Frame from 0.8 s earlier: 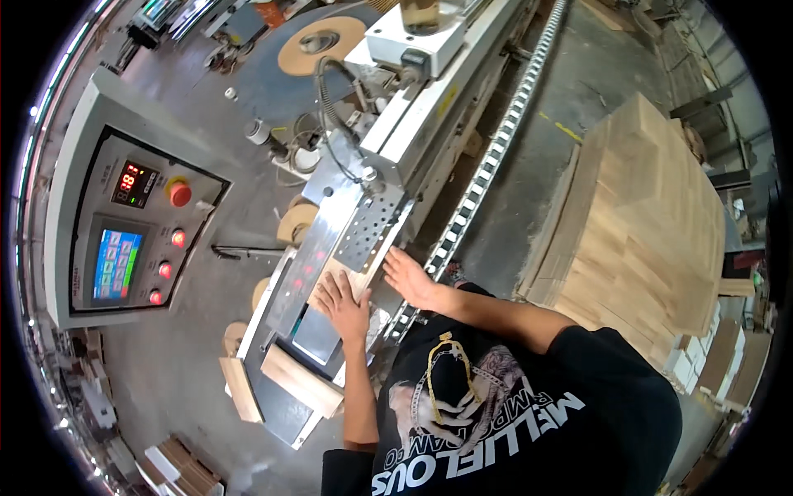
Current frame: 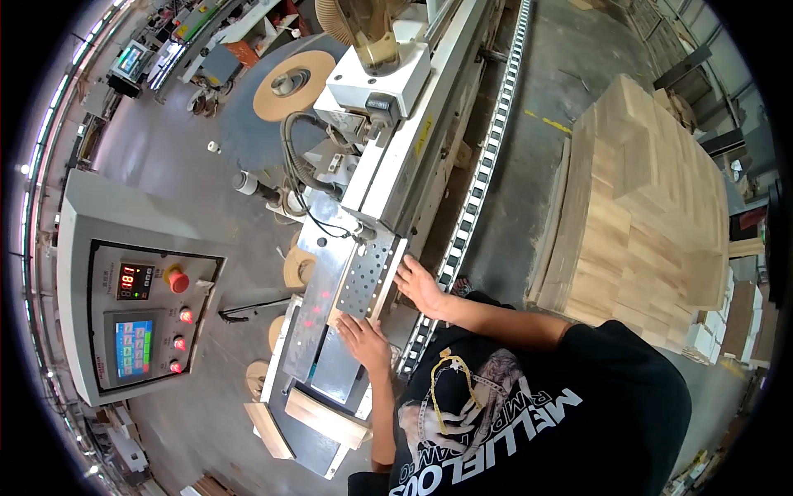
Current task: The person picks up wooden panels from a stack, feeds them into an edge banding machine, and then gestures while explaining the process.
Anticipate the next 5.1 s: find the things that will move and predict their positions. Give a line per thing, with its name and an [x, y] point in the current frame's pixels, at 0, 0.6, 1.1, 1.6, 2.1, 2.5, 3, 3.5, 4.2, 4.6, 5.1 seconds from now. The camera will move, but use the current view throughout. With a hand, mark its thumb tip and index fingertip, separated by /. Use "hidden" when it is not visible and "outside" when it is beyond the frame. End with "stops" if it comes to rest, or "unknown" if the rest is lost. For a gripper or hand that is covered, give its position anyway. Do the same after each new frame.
light wooden panel: [326, 417] [326, 417] [326, 417] [326, 417] [319, 404] [316, 411] [345, 366] [343, 333] [352, 322] [358, 317] hidden
left hand: [376, 320]/[356, 313] [397, 286]/[377, 286] [370, 376]/[349, 381] [349, 410]/[334, 418] [332, 398]/[313, 419] [333, 405]/[309, 420] [367, 382]/[333, 365] [384, 315]/[367, 302] [369, 342]/[355, 327] [374, 329]/[360, 320] [393, 282]/[381, 285]
right hand: [407, 256]/[403, 256] [396, 290]/[387, 269] outside outside outside [435, 320]/[427, 329] [444, 297]/[435, 305] [406, 277]/[402, 276] [406, 264]/[397, 268] [421, 242]/[407, 253] [458, 194]/[433, 205]

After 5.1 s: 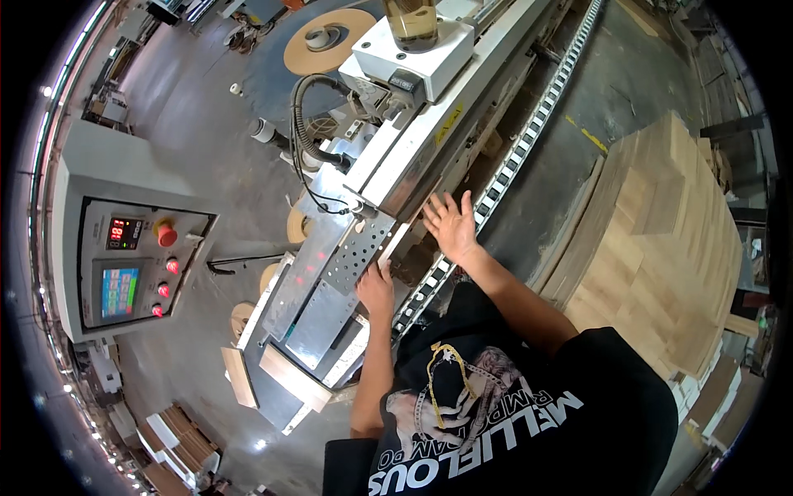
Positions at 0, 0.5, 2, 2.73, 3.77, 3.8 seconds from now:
light wooden panel: [295, 378] [295, 378] [288, 369] [345, 313] [334, 300] [339, 291]
left hand: [385, 263]/[373, 264] [380, 314]/[359, 299] [302, 368]/[277, 380] [361, 334]/[334, 302] [350, 310]/[327, 295] [351, 308]/[329, 293]
right hand: [471, 192]/[444, 195] [420, 231]/[438, 178] [341, 356]/[340, 334] [407, 285]/[405, 284] [383, 253]/[382, 244] [387, 250]/[386, 241]

